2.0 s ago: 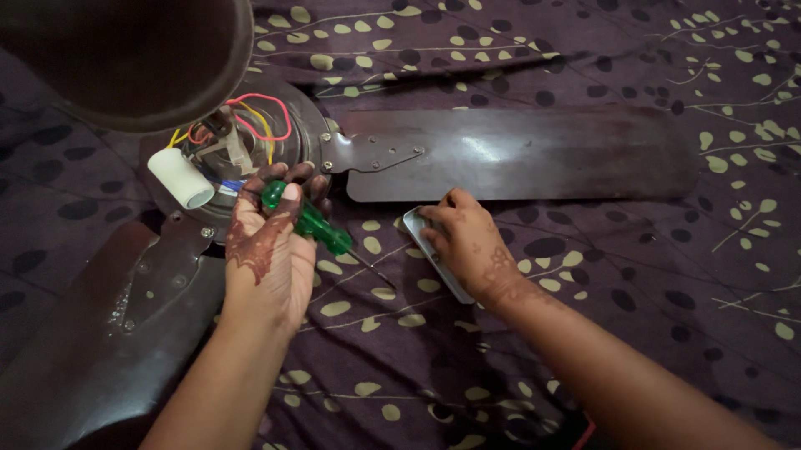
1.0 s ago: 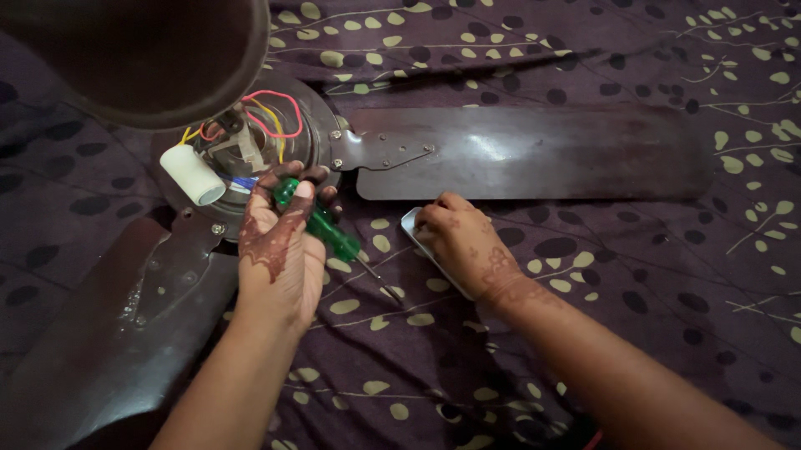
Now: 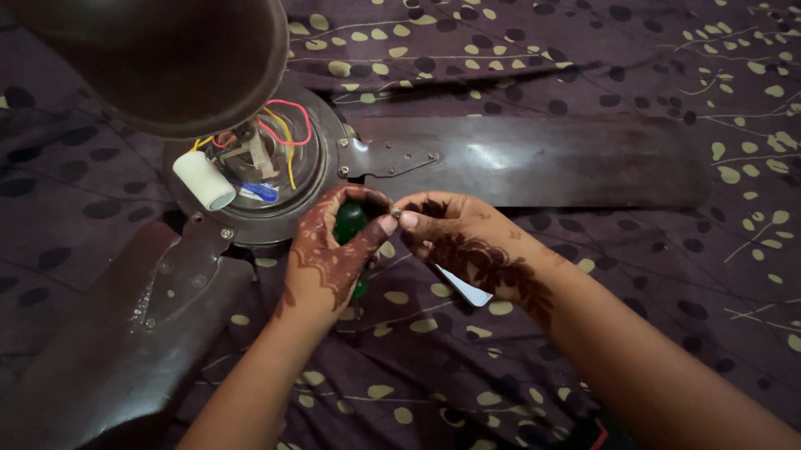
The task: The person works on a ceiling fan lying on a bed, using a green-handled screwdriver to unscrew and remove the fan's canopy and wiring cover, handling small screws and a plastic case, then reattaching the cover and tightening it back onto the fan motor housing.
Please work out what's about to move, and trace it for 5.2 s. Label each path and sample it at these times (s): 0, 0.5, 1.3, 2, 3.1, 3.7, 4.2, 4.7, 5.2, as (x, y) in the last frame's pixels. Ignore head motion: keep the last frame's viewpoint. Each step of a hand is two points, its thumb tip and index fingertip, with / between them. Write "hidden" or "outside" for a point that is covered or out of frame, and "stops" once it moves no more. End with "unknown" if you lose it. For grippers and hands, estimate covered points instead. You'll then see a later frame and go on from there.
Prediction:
green-handled screwdriver: (352, 231) (350, 233) (352, 235) (354, 243) (329, 234) (318, 220) (256, 236) (201, 234) (199, 283)
small metal screw: (396, 214) (386, 217) (403, 214) (398, 231) (365, 218) (354, 192) (306, 222) (263, 233) (252, 219)
left hand: (395, 219)/(386, 207) (381, 221)/(378, 204) (401, 228)/(384, 213) (402, 240)/(379, 220) (362, 219)/(351, 185) (354, 203)/(339, 170) (301, 225)/(288, 204) (245, 237)/(238, 229) (246, 216)/(235, 215)
right hand: (403, 214)/(390, 222) (405, 218)/(388, 213) (417, 209)/(401, 200) (414, 236)/(391, 215) (383, 227)/(356, 201) (375, 206)/(356, 179) (319, 226)/(311, 213) (306, 251)/(292, 224) (306, 289)/(300, 258)

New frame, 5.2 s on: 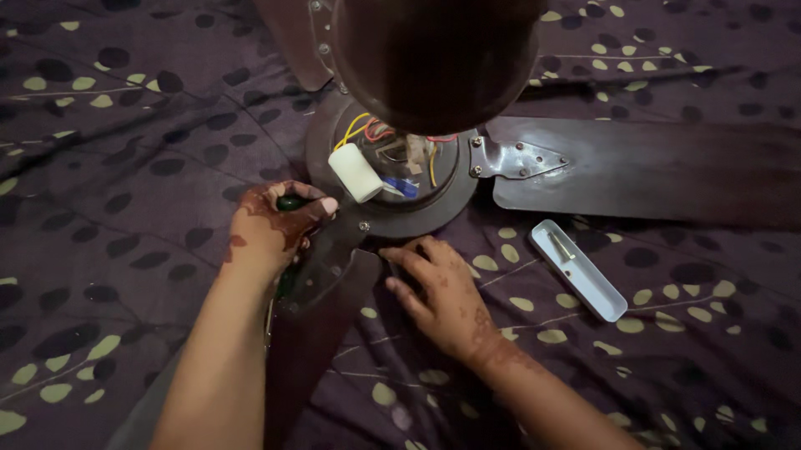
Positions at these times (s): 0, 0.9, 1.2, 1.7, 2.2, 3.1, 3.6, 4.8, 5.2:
green-handled screwdriver: (285, 269) (294, 201) (298, 203) (293, 203) (291, 203) (295, 201) (265, 251) (261, 177) (268, 174)
left hand: (332, 207)/(320, 205) (332, 207)/(311, 197) (333, 210)/(309, 201) (333, 205)/(313, 202) (318, 209)/(310, 198) (328, 204)/(315, 198) (280, 137)/(285, 154) (170, 105)/(209, 124) (185, 96)/(216, 110)
right hand: (390, 284)/(386, 252) (370, 269)/(378, 259) (371, 254)/(377, 234) (331, 219)/(336, 188) (334, 217)/(335, 193) (332, 218)/(339, 195) stops

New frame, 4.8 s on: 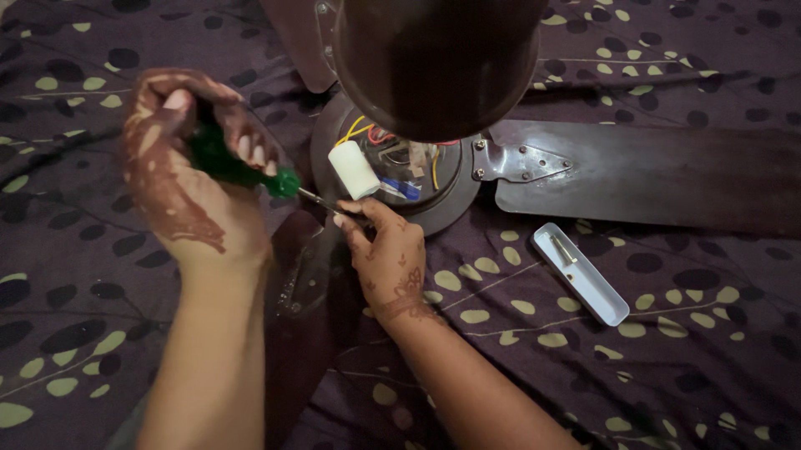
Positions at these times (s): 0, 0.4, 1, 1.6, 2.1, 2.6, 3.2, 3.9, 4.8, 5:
green-handled screwdriver: (265, 177) (272, 175) (322, 169) (303, 164) (322, 136) (323, 137) (299, 162) hidden (309, 169) (311, 152)
left hand: (178, 106)/(215, 125) (192, 97)/(222, 111) (301, 91)/(290, 99) (275, 104)/(279, 77) (327, 136)/(320, 75) (349, 139)/(323, 98) (329, 167)/(304, 108) (340, 156)/(340, 110) (340, 149)/(344, 103) (340, 151)/(316, 95)
right hand: (340, 219)/(343, 198) (340, 216)/(344, 198) (339, 220)/(344, 199) (349, 226)/(354, 204) (344, 191)/(343, 124) (343, 176)/(348, 129) (329, 205)/(308, 151) (344, 186)/(324, 141) (343, 174)/(329, 127) (318, 203)/(308, 163)

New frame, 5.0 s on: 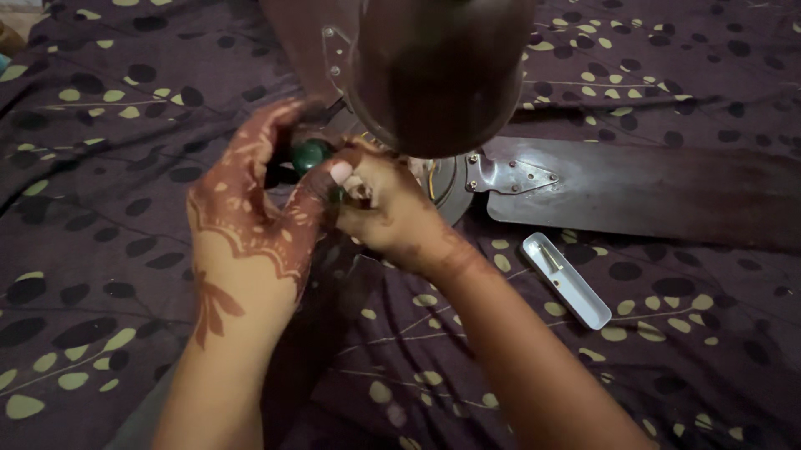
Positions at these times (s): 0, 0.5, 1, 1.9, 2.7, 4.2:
green-handled screwdriver: (315, 162) (321, 164) (312, 175) (317, 172) (311, 172) (444, 206)
brown ceiling fan: (407, 162) (407, 162) (407, 162) (407, 162) (407, 162) (373, 176)
left hand: (344, 162)/(323, 111) (344, 160)/(322, 112) (328, 163)/(316, 128) (307, 162)/(310, 120) (313, 157)/(298, 123) (313, 197)/(286, 158)
right hand: (320, 211)/(311, 172) (328, 210)/(315, 158) (327, 208)/(319, 177) (301, 197)/(305, 172) (336, 194)/(327, 171) (417, 209)/(435, 231)

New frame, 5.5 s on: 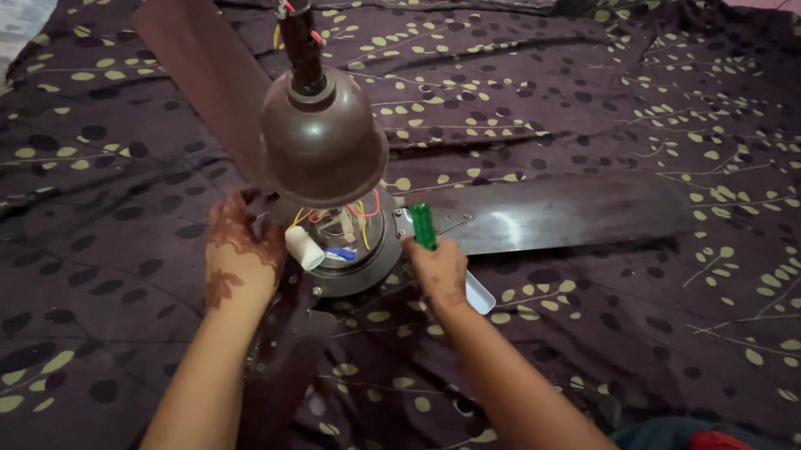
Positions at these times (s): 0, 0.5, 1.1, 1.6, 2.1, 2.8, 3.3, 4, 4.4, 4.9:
green-handled screwdriver: (425, 234) (450, 209) (485, 240) (482, 241) (443, 275) (419, 305) stops
brown ceiling fan: (335, 234) (332, 238) (312, 239) (313, 241) (316, 239) (315, 238) (318, 239) (321, 240) stops
long metal bolt: (448, 265) (448, 265) (448, 265) (448, 265) (448, 265) (448, 265) (451, 271) (455, 278) (368, 236) (342, 225)
left hand: (273, 226)/(254, 199) (324, 200)/(303, 190) (290, 182)/(273, 178) (291, 191)/(280, 178) (290, 189)/(280, 180) (291, 188)/(279, 176) (296, 191)/(285, 178) (296, 191)/(286, 188) (296, 195)/(292, 185) (297, 194)/(298, 187)
right hand: (405, 237)/(417, 255) (422, 224)/(424, 223) (450, 261)/(456, 260) (452, 267)/(461, 267) (418, 315)/(421, 292) (469, 283)/(452, 269) (450, 292)/(448, 277) (449, 293)/(442, 285) (376, 261)/(373, 253) (346, 250)/(345, 236)

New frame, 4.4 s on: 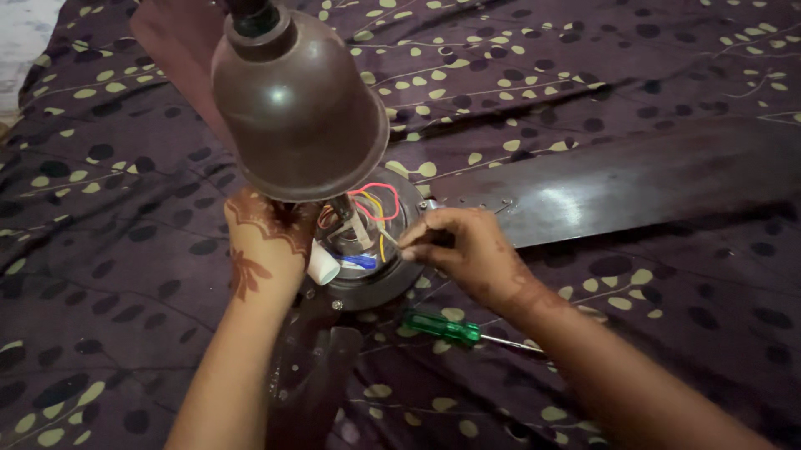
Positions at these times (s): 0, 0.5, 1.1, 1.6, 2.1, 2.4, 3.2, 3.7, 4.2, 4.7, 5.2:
long metal bolt: (389, 238) (361, 227) (359, 224) (359, 224) (359, 223) (355, 221) (356, 215) (354, 215) hidden hidden hidden
left hand: (314, 192)/(308, 182) (314, 192)/(315, 183) (322, 188)/(320, 185) (320, 192)/(321, 186) (323, 189)/(322, 186) (326, 178)/(319, 169) (328, 184)/(320, 180) (329, 184)/(322, 176) (332, 181)/(321, 178) (327, 187)/(320, 179) (332, 181)/(325, 172)
right hand: (408, 255)/(404, 247) (374, 245)/(372, 231) (372, 243)/(368, 230) (373, 244)/(367, 230) (371, 243)/(367, 229) (366, 238)/(364, 224) (366, 229)/(363, 215) (363, 226)/(365, 209) (364, 225)/(377, 162) (366, 228)/(358, 174) (371, 225)/(358, 171)

